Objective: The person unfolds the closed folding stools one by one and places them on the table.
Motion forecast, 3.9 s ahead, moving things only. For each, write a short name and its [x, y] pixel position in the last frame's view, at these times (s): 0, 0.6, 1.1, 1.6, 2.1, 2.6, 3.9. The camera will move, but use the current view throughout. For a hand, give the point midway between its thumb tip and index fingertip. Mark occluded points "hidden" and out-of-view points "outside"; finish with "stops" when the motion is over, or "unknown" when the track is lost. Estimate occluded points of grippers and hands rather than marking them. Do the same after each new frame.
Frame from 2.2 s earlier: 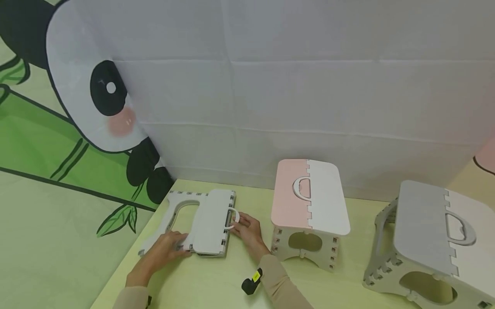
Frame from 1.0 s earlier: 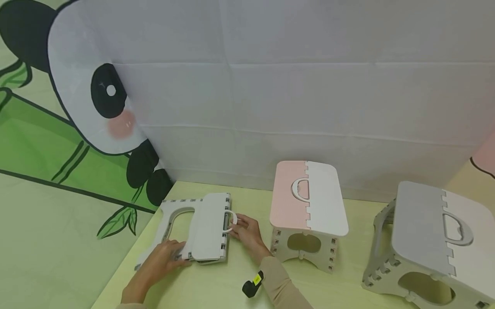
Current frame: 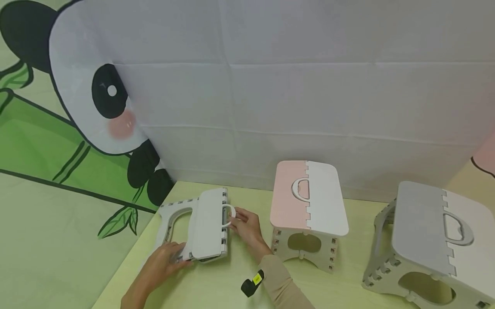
right hand: [225, 213] [224, 209] [222, 204] [219, 200] [216, 196] [213, 192] [205, 187]

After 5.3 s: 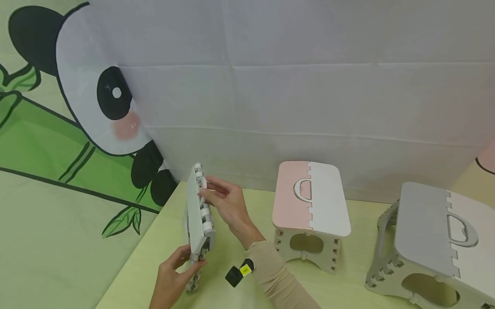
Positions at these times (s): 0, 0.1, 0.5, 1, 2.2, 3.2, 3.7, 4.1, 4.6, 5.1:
left hand: [196, 252] [196, 252] [198, 250] [199, 250] [202, 250] [207, 248] [204, 249] [204, 249] [201, 249] [200, 249]
right hand: [197, 184] [197, 184] [196, 184] [193, 184] [183, 183] [177, 187] [174, 195] [179, 196] [187, 201] [191, 210]

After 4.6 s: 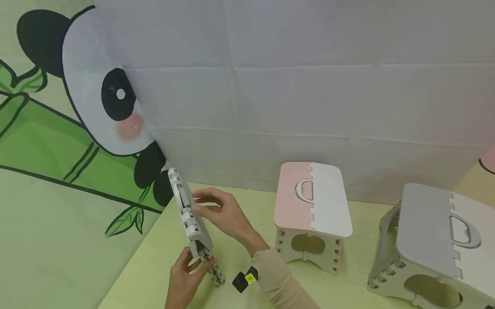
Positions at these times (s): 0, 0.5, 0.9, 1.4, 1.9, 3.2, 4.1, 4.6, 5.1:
right hand: [188, 201] [192, 210] [196, 216] [200, 225] [205, 232] [208, 251] [202, 252] [204, 251] [209, 248]

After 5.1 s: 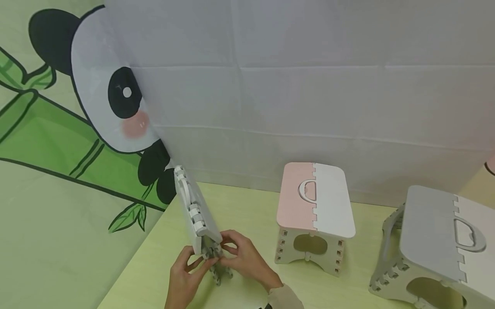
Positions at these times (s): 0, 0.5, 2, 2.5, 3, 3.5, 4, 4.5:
left hand: [204, 251] [202, 251] [193, 250] [190, 251] [188, 251] [185, 251] stops
right hand: [211, 246] [214, 243] [219, 237] [220, 236] stops

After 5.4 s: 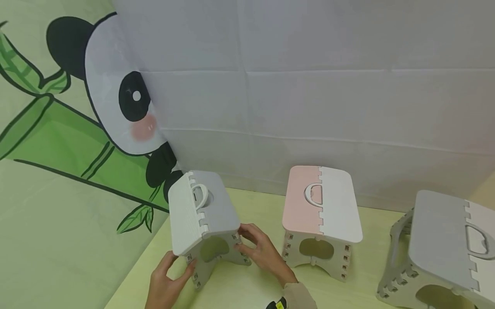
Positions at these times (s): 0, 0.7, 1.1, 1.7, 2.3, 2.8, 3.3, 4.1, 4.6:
left hand: [185, 254] [182, 252] [177, 249] [167, 249] [169, 248] [179, 246] [183, 245] stops
right hand: [229, 236] [230, 231] [230, 227] [230, 223] [225, 223] [217, 229] stops

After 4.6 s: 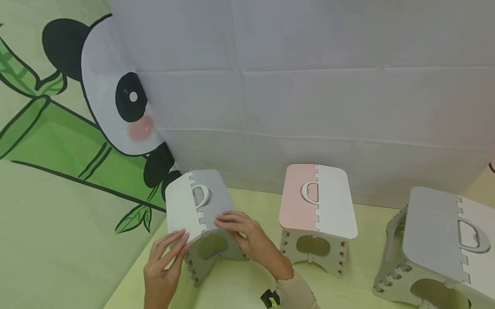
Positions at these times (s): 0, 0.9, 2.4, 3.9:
left hand: [182, 242] [183, 242] [187, 239] [218, 240]
right hand: [216, 226] [215, 227] [214, 229] [241, 235]

